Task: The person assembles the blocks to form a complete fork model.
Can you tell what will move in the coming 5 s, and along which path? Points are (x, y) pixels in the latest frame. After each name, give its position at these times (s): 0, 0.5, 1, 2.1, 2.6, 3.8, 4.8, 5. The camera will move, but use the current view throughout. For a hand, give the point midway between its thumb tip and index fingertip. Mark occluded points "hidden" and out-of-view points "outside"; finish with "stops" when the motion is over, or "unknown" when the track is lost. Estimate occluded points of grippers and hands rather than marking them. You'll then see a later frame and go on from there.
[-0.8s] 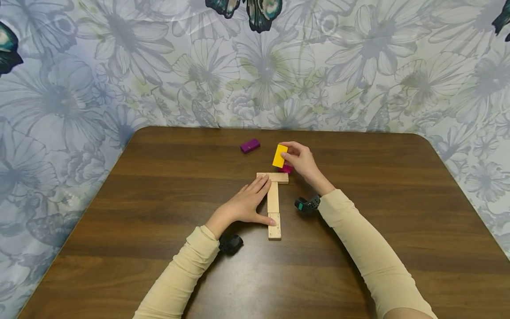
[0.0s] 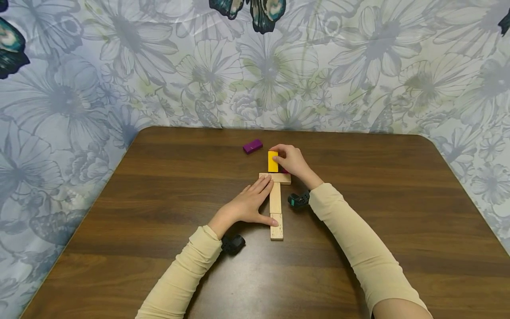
right hand: (265, 154) (266, 155) (267, 157) (281, 159) (281, 168) unknown

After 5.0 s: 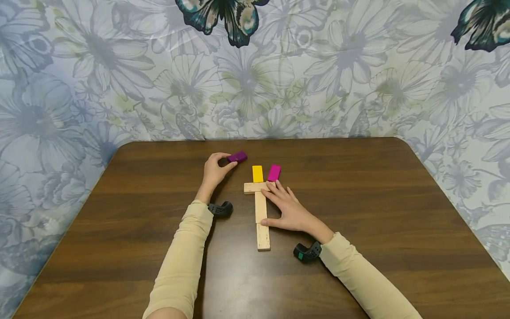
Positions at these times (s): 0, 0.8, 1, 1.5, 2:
purple block: (237, 157) (231, 166) (237, 170) (242, 172) (241, 173)

